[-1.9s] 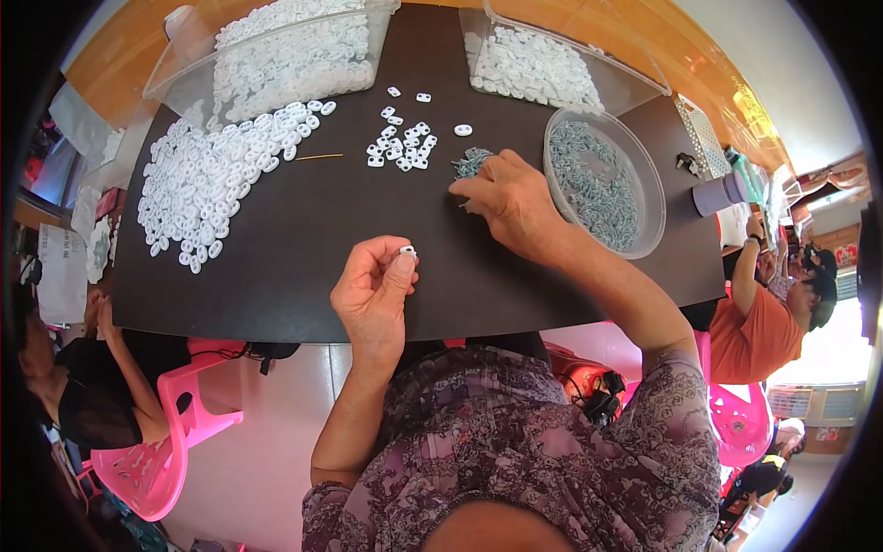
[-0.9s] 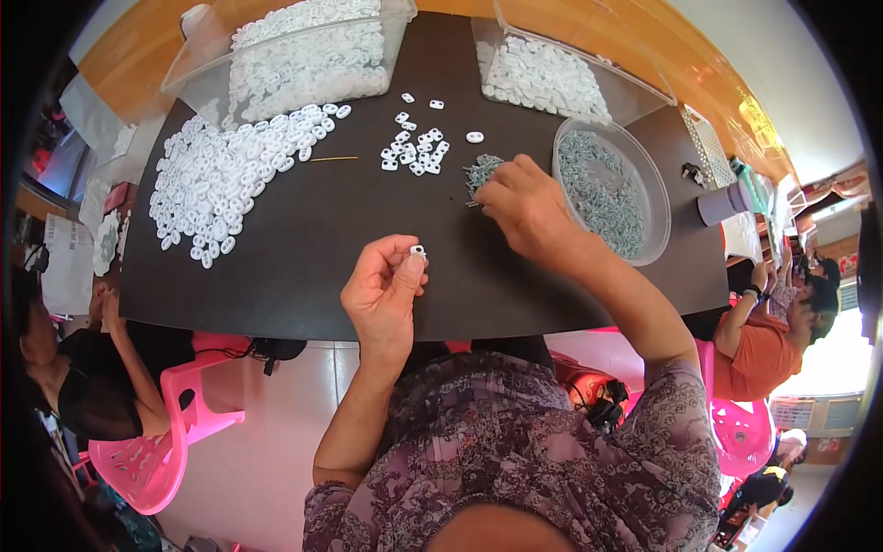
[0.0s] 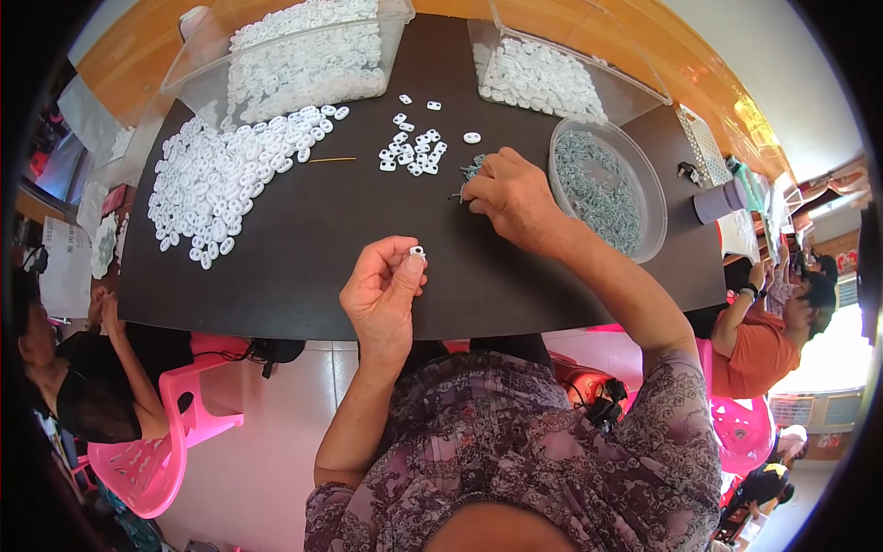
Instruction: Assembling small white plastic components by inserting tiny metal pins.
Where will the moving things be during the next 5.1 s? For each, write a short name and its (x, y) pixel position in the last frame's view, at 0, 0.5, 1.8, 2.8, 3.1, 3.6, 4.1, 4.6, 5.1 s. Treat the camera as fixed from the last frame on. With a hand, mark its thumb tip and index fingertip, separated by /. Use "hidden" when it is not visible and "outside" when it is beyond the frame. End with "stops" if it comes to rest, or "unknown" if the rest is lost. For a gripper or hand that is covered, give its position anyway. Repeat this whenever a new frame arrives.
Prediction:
small white two-hole plastic insert: (417, 251) (418, 251) (419, 255) (416, 250) (410, 246) (406, 242) (401, 243) (404, 245) (407, 250)
white oval two-hole plastic shell: (472, 137) (472, 137) (472, 137) (472, 137) (472, 137) (473, 138) (454, 174) (427, 237) (436, 229)
tiny grey metal pin: (457, 196) (456, 195) (428, 251) (423, 249) (419, 242) (415, 238) (409, 238) (412, 240) (416, 245)
right hand: (479, 203)/(476, 197) (484, 197)/(478, 195) (438, 247)/(441, 234) (434, 245)/(436, 243) (449, 212)/(446, 204) (481, 138)/(477, 129) (460, 176)/(469, 167) (439, 244)/(437, 230) (446, 236)/(438, 220)

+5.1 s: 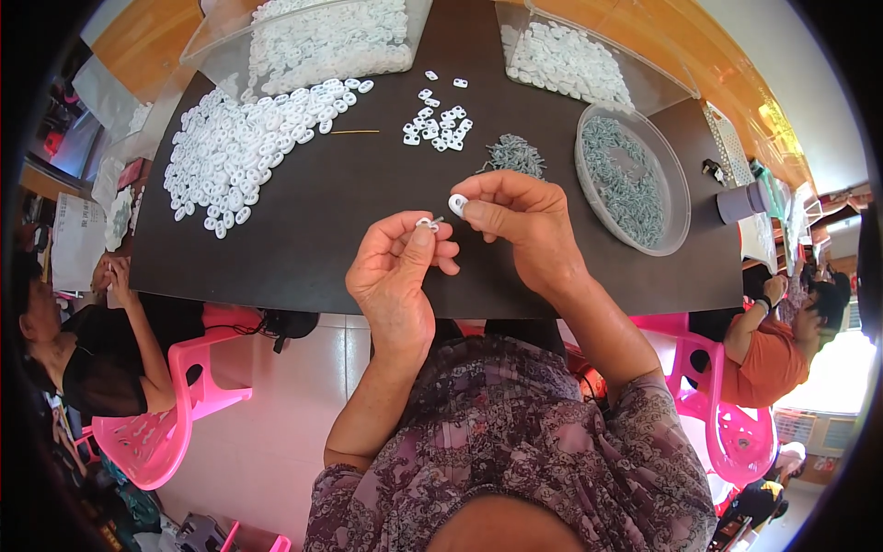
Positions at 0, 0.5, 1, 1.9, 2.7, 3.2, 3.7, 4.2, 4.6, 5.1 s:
small white two-hole plastic insert: (428, 224) (436, 231) (432, 229) (434, 226) (449, 226) (450, 228) (450, 232) (456, 245) (449, 249) (566, 93)
white oval two-hole plastic shell: (458, 204) (454, 210) (447, 214) (438, 219) (449, 216) (452, 216) (451, 225) (459, 240) (452, 245) (569, 89)
left hand: (421, 227)/(425, 214) (433, 235)/(432, 219) (432, 233)/(430, 218) (431, 228)/(428, 203) (440, 223)/(438, 200) (438, 227)/(439, 202) (431, 236)/(431, 217) (438, 251)/(442, 230) (435, 255)/(440, 240) (421, 222)/(421, 195)
right hand: (468, 211)/(460, 195) (467, 213)/(458, 199) (463, 215)/(454, 202) (457, 233)/(449, 208) (463, 232)/(458, 203) (463, 234)/(462, 208) (452, 242)/(460, 213) (454, 252)/(464, 227) (450, 254)/(459, 233) (572, 104)/(574, 91)

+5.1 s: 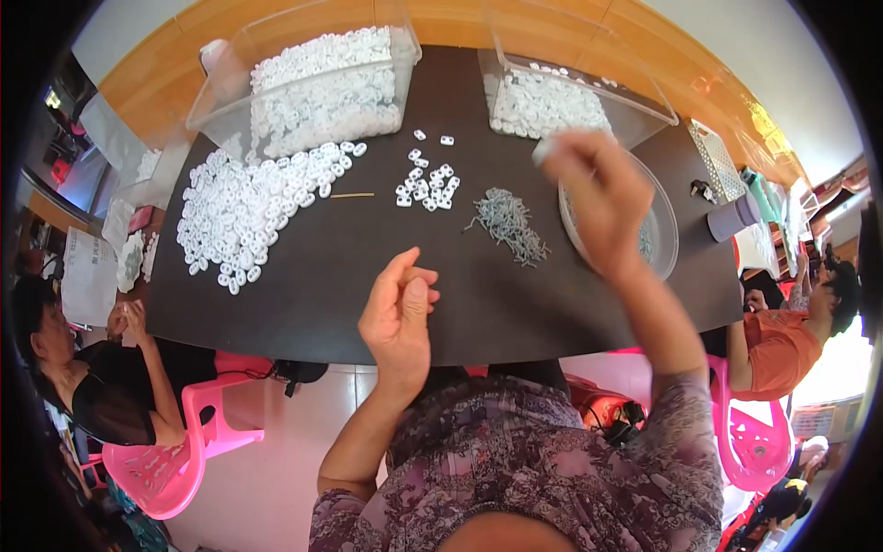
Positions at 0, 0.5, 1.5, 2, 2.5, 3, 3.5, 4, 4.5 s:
small white two-hole plastic insert: hidden hidden (369, 171) (369, 171) (372, 191) (399, 210) (407, 225) (407, 253) (408, 304)
heap of white oval plastic shells: (250, 203) (250, 203) (250, 203) (250, 203) (250, 203) (252, 196) (257, 191) (271, 188) (284, 198)
small cluster of white plastic inserts: (428, 185) (440, 187) (418, 215) stops
left hand: (419, 279)/(418, 254) (439, 159)/(444, 141) (362, 178)/(372, 155) (241, 238)/(242, 225) (242, 271)/(220, 250) (227, 242)/(192, 239) (280, 208)/(239, 212) (316, 190)/(270, 188) (395, 271)/(386, 249)
right hand: (549, 161)/(551, 147) (536, 91)/(525, 79) (476, 167)/(458, 159) (418, 170)/(402, 159) (410, 176)/(411, 173) (446, 178)/(451, 177) (450, 190)/(452, 187) (441, 214)/(443, 212) (431, 263)/(429, 253)

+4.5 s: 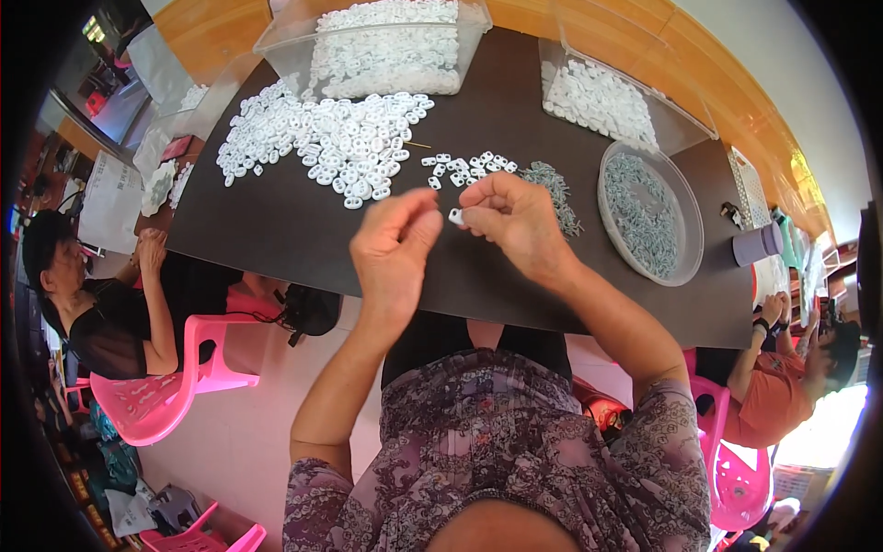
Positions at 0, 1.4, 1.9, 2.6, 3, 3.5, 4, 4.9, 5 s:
small white two-hole plastic insert: (457, 217) (458, 239) (376, 242) (406, 222) (430, 212) (450, 210) (445, 213) (436, 225) (438, 227)
white oval two-hole plastic shell: hidden hidden (392, 203) (421, 210) (441, 220) stops
tiny grey metal pin: hidden hidden hidden hidden hidden (507, 194) (495, 213) (463, 247) (463, 248)
left hand: (432, 216)/(428, 193) (466, 264)/(466, 259) (405, 264)/(405, 257) (403, 240)/(404, 236) (416, 233)/(416, 231) (436, 232)/(438, 231) (437, 234)/(437, 231) (454, 250)/(456, 245) (455, 249)/(456, 248)
right hand: (467, 216)/(467, 206) (485, 185)/(481, 178) (412, 204)/(404, 202) (438, 227)/(428, 214) (473, 230)/(466, 220) (529, 194)/(520, 192) (506, 213)/(509, 210) (475, 248)/(475, 233) (475, 245)/(476, 232)

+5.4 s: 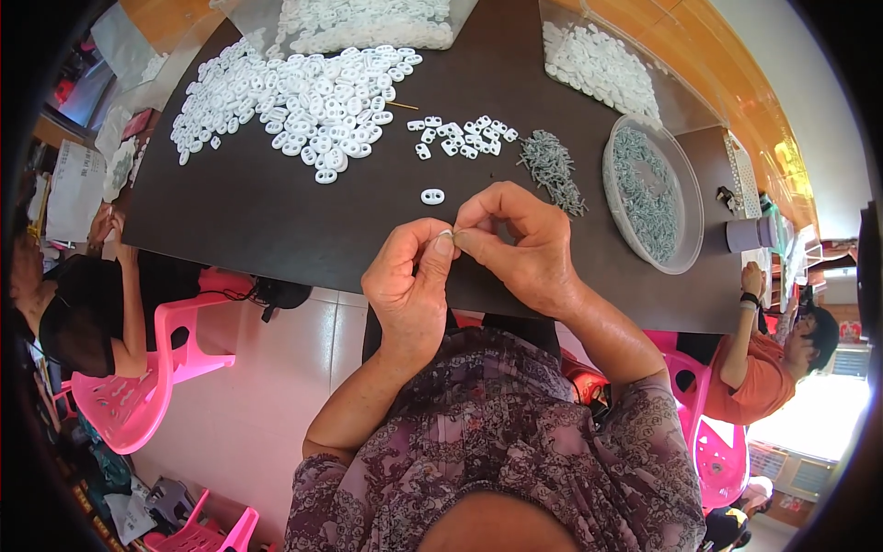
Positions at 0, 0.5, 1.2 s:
small white two-hole plastic insert: (447, 235) (438, 230) (394, 219)
tiny grey metal pin: (453, 235) (445, 229) (404, 213)
left hand: (445, 236)/(449, 236) (434, 231)/(439, 225) (389, 220)/(394, 212)
right hand: (462, 238)/(466, 224) (457, 231)/(458, 221) (450, 197)/(442, 182)

